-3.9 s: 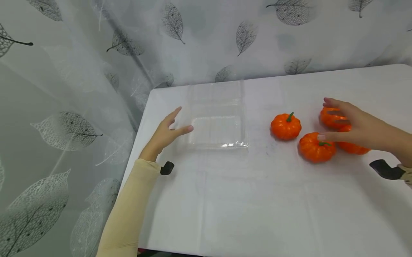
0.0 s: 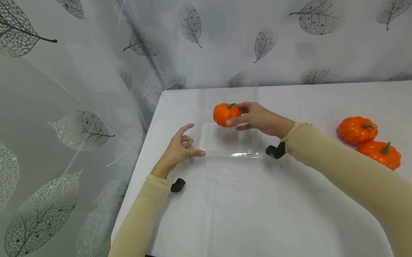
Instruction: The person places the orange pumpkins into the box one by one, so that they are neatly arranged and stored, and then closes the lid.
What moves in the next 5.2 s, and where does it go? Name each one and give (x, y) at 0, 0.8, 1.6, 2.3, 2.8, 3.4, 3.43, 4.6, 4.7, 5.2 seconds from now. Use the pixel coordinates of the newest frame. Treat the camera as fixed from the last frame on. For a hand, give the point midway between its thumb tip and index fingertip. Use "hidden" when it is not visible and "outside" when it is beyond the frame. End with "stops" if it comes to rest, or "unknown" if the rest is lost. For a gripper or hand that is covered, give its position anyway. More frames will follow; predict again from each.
orange toy pumpkin: (227, 115) (230, 132) (232, 134) (231, 134) (219, 130) (214, 128) stops
right hand: (232, 115) (234, 131) (238, 131) (241, 134) (232, 132) (225, 132) (224, 132) (253, 121) (262, 121) (303, 122)

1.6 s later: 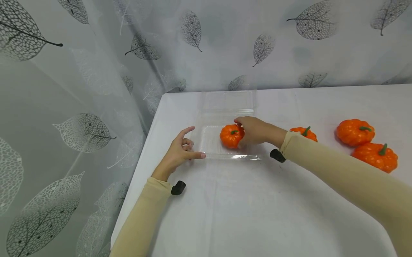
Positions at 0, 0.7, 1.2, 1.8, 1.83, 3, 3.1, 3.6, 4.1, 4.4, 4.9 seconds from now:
orange toy pumpkin: (232, 136) (231, 137) (220, 132) (214, 130) stops
right hand: (238, 133) (241, 136) (232, 134) (225, 134) (224, 134) (253, 123) (262, 123) (302, 124) (312, 127) (310, 132) (306, 139)

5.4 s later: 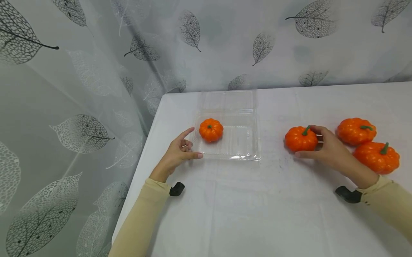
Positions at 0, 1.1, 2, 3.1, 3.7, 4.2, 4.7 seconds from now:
orange toy pumpkin: (301, 140) (280, 133) (249, 118) (239, 124) (239, 130) stops
right hand: (305, 139) (287, 132) (258, 119) (246, 125) (246, 129) stops

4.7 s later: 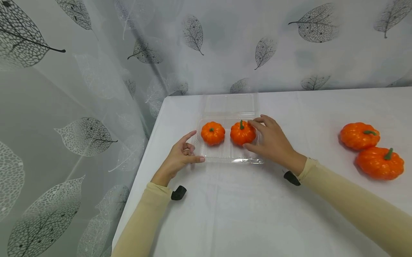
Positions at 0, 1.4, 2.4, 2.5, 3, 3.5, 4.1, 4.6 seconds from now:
orange toy pumpkin: (380, 163) (380, 163) (380, 163) (380, 163) (380, 163) (372, 162) (328, 156) (284, 153)
right hand: (249, 134) (370, 144) (394, 155) (393, 156) (390, 158) (381, 159) (335, 153) (291, 150)

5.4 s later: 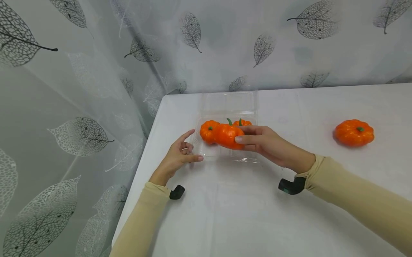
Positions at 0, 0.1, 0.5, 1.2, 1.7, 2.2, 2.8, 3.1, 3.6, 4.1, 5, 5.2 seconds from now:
orange toy pumpkin: (229, 136) (225, 137) (218, 142) (217, 146) stops
right hand: (238, 135) (235, 134) (225, 138) (222, 141) (226, 142) (224, 144) (221, 145) (222, 144) (226, 143) (266, 139) (364, 128) (368, 131)

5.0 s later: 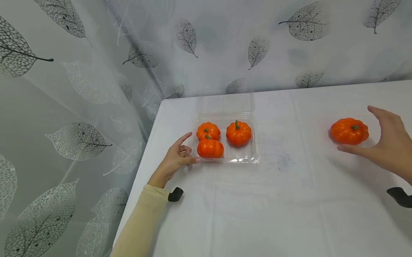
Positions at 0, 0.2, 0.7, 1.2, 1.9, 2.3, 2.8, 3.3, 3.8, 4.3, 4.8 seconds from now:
orange toy pumpkin: (349, 131) (349, 131) (349, 131) (350, 132) (330, 132) (305, 135) (281, 139) (260, 142) (248, 144) (241, 147) (239, 148)
right hand: (358, 127) (362, 129) (360, 133) (359, 132) (337, 131) (311, 134) (290, 137) (271, 140) (256, 141) (247, 144) (245, 146)

